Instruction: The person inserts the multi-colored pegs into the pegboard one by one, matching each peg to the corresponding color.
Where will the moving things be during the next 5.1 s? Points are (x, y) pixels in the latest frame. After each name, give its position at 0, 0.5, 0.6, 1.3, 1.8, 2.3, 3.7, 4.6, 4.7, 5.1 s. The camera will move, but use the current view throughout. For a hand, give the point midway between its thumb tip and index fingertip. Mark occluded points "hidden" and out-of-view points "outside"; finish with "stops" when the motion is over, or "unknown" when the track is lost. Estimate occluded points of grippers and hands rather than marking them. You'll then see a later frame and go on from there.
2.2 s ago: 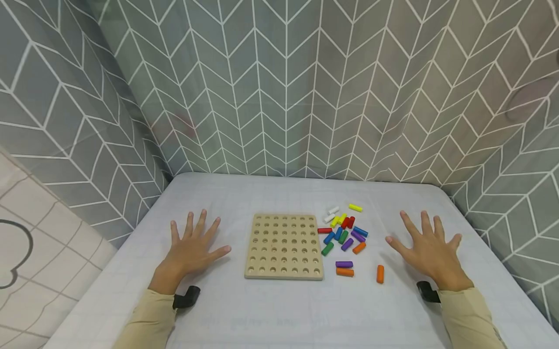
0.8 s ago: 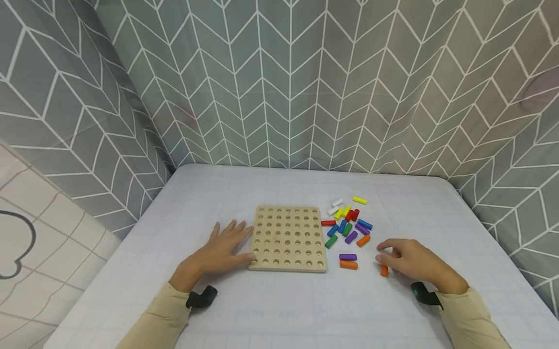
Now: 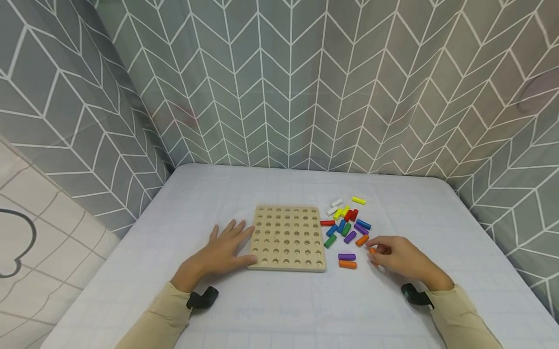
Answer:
orange peg: (374, 255) (364, 245) (361, 241) (344, 215) (333, 207) (325, 205) (317, 205) stops
right hand: (367, 255) (357, 240) (355, 237) (341, 212) (331, 205) (324, 202) (315, 203) stops

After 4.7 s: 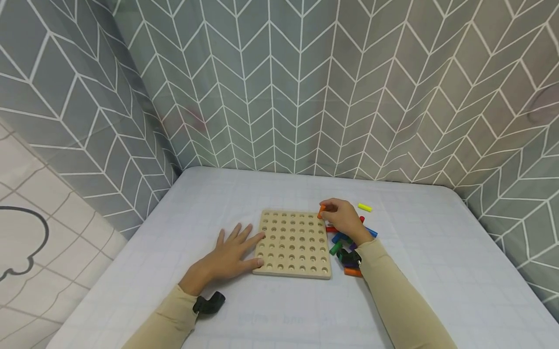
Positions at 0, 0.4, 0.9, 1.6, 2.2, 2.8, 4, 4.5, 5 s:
orange peg: (353, 272) (353, 272) (353, 272) (353, 272) (353, 272) (353, 272) (354, 267) (354, 264) (353, 259)
purple peg: (351, 263) (351, 263) (351, 263) (351, 263) (351, 263) (351, 263) (350, 259) (350, 254) (350, 251)
right hand: (320, 211) (318, 211) (326, 209) (341, 225) (354, 241) (356, 260) (354, 272) (354, 268) (353, 265)

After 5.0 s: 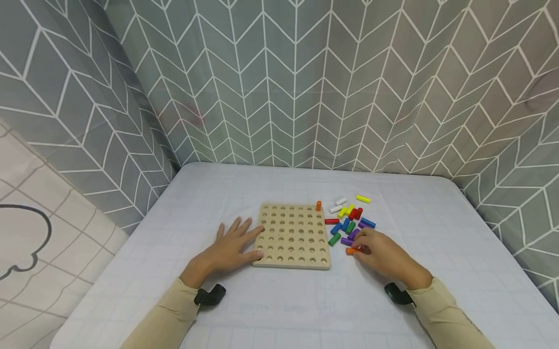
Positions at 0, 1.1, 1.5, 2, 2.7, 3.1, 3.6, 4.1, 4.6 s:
orange peg: (352, 251) (345, 234) (338, 222) (332, 209) (334, 204) (328, 199) (321, 195) (312, 198) (309, 204)
right hand: (352, 257) (345, 239) (337, 225) (331, 208) (334, 201) (328, 195) (320, 191) (311, 195) (308, 202)

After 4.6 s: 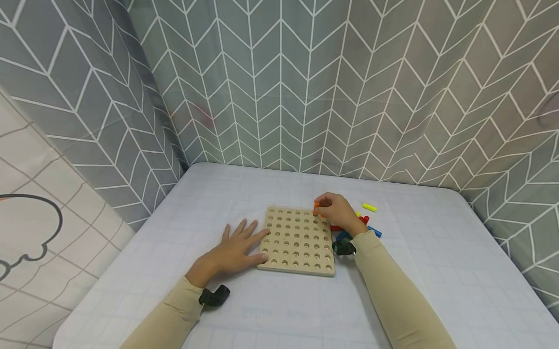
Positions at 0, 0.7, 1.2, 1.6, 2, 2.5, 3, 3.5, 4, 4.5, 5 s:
orange peg: hidden hidden hidden hidden (373, 246) (373, 246) (373, 246) (373, 246) (369, 249) (369, 249) (369, 235)
right hand: (315, 207) (315, 208) (325, 205) (336, 205) (347, 213) (359, 224) (373, 231) (375, 239) (369, 249) (367, 252) (368, 240)

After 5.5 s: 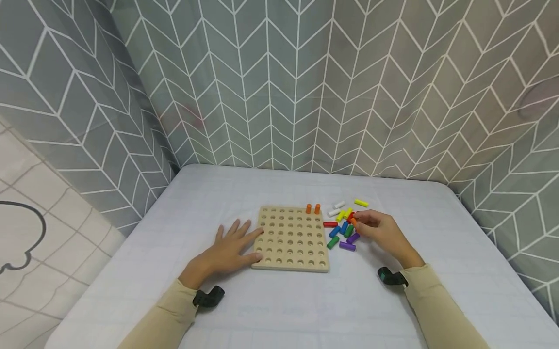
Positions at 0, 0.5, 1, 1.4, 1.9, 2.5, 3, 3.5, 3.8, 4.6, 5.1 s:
orange peg: (353, 221) (343, 213) (337, 206) (327, 199) (321, 193) (308, 193) (302, 199) (301, 204) stops
right hand: (353, 222) (342, 209) (336, 202) (327, 196) (319, 188) (306, 191) (299, 198) (298, 203) (298, 205) (300, 207) (314, 199)

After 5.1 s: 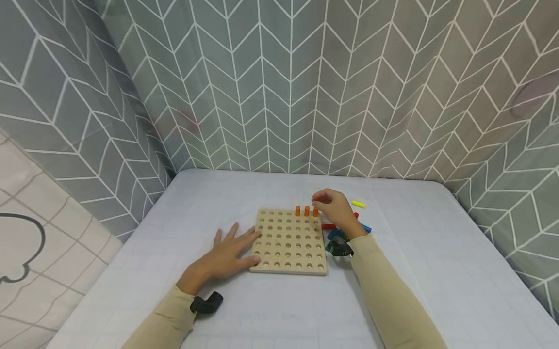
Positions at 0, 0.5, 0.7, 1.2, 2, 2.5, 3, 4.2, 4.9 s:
purple peg: hidden hidden hidden (360, 232) (360, 232) (360, 232) (357, 232) (340, 218) (324, 215)
right hand: (311, 201) (328, 206) (337, 210) (354, 219) (365, 225) (364, 229) (359, 236) (340, 215) (322, 213)

